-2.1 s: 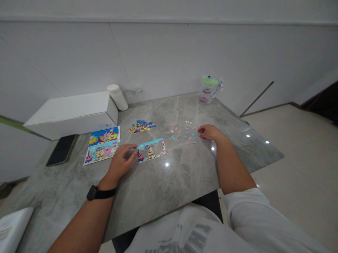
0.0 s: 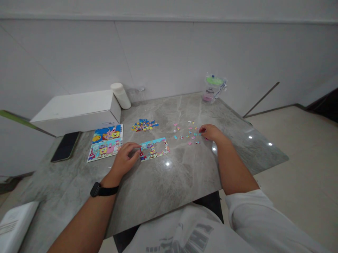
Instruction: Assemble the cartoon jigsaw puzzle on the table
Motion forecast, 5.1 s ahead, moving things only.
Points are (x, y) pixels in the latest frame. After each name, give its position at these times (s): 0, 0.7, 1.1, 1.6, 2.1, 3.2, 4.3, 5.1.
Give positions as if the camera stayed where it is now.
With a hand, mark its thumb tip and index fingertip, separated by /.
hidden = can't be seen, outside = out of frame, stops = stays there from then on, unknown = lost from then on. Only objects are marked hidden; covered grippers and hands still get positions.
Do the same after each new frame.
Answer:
small multicolored puzzle piece: hidden hidden hidden hidden hidden (195, 126) (157, 140) (151, 145)
left hand: (140, 151)/(141, 149) (139, 150)/(141, 149) (139, 150)/(141, 148) (139, 150)/(141, 149) (139, 150)/(141, 148) (139, 151)/(142, 148) (151, 148)/(151, 143) (150, 151)/(150, 146)
right hand: (203, 134)/(200, 134) (203, 132)/(201, 131) (203, 132)/(203, 133) (199, 129)/(199, 126) (198, 129)/(197, 126) (197, 126)/(196, 126) (156, 142)/(156, 140) (153, 146)/(153, 145)

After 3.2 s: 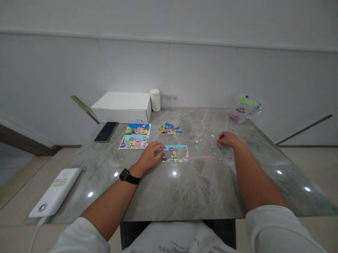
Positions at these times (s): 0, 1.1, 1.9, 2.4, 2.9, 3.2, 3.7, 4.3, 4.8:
small multicolored puzzle piece: (219, 141) (181, 146) (174, 149) (174, 152) stops
left hand: (163, 151)/(166, 149) (176, 152)/(177, 147) (173, 154)/(174, 150) (169, 154)/(170, 151) (169, 154)/(171, 150) (171, 154)/(172, 151) (171, 154)/(172, 152) (168, 154)/(172, 151) (168, 156)/(172, 156)
right hand: (220, 142)/(220, 142) (180, 148)/(179, 145) (176, 150)/(175, 150) (177, 154)/(176, 154) (176, 156)/(175, 156) stops

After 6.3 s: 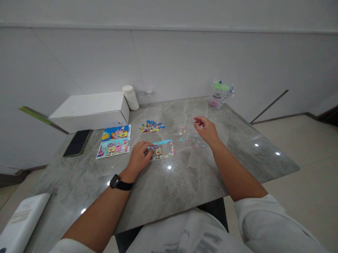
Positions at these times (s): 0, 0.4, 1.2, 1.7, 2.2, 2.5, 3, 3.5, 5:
dark pink and white puzzle piece: (187, 141) (187, 141) (187, 141) (187, 141) (187, 141) (187, 141) (187, 141) (189, 142) (154, 148)
left hand: (151, 149)/(154, 147) (150, 148)/(153, 147) (149, 148)/(152, 143) (150, 148)/(152, 143) (149, 149)/(152, 144) (149, 148)/(152, 144) (149, 147)/(151, 143) (146, 146)/(147, 140) (152, 150)/(152, 151)
right hand: (195, 124)/(193, 120) (204, 126)/(202, 123) (201, 133)/(200, 132) (198, 136)/(196, 134) (197, 137)/(196, 135) (197, 135)/(196, 134) (192, 137)/(190, 137) (191, 143)/(190, 142) (158, 151)/(156, 147)

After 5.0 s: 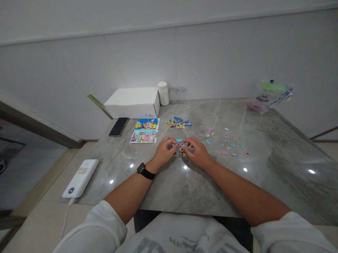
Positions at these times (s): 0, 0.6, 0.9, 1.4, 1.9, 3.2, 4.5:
dark pink and white puzzle piece: (180, 144) (179, 146) (179, 146) (178, 148) (174, 150) stops
left hand: (177, 145)/(177, 147) (178, 146)/(177, 149) (178, 147)/(178, 149) (170, 144)/(171, 144) (172, 153)/(174, 150) stops
right hand: (183, 148)/(181, 144) (182, 149)/(179, 148) (182, 149)/(180, 148) (180, 150)/(179, 149) (177, 152)/(176, 151) (177, 152)/(174, 152) (181, 153)/(175, 152)

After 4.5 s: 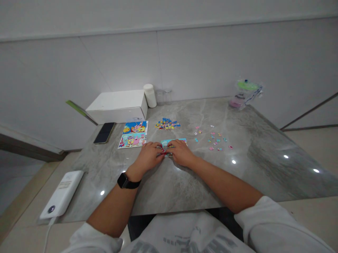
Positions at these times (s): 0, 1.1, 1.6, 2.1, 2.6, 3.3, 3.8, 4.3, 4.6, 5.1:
turquoise puzzle piece: (196, 140) (196, 140) (196, 140) (196, 140) (196, 140) (200, 144) (195, 137) (171, 135) (169, 142) (167, 147)
left hand: (163, 156)/(166, 155) (161, 145)/(161, 145) (163, 146)/(165, 145) (164, 145)/(166, 146) (164, 146)/(166, 145) (164, 146)/(166, 145) (162, 145)/(165, 144) (161, 145)/(164, 143) (162, 145)/(165, 145) (166, 148)/(166, 149)
right hand: (171, 153)/(165, 154) (198, 131)/(189, 126) (233, 127)/(229, 122) (221, 127)/(219, 124) (199, 141)/(196, 138) (201, 146)/(199, 144) (195, 140)/(195, 139) (171, 136)/(173, 134) (170, 143)/(172, 141) (169, 146)/(169, 146)

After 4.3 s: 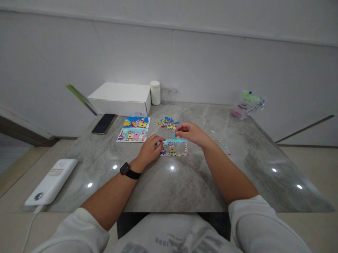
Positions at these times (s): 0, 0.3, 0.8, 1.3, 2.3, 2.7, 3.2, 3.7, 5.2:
turquoise puzzle piece: (175, 134) (171, 141) (168, 145) (167, 149) stops
left hand: (162, 143)/(165, 142) (163, 144)/(166, 143) (167, 146)/(167, 148) (163, 148)/(163, 145) (165, 155)/(164, 149) (165, 155)/(166, 151) (164, 149)/(165, 147) (162, 145)/(163, 143) (162, 143)/(163, 140)
right hand: (175, 135)/(176, 133) (171, 142)/(173, 141) (169, 145)/(170, 145) (170, 149)/(168, 148) (169, 149)/(168, 149) (169, 148)/(168, 148) (192, 125)/(192, 125) (218, 135)/(217, 136) (231, 143)/(228, 143)

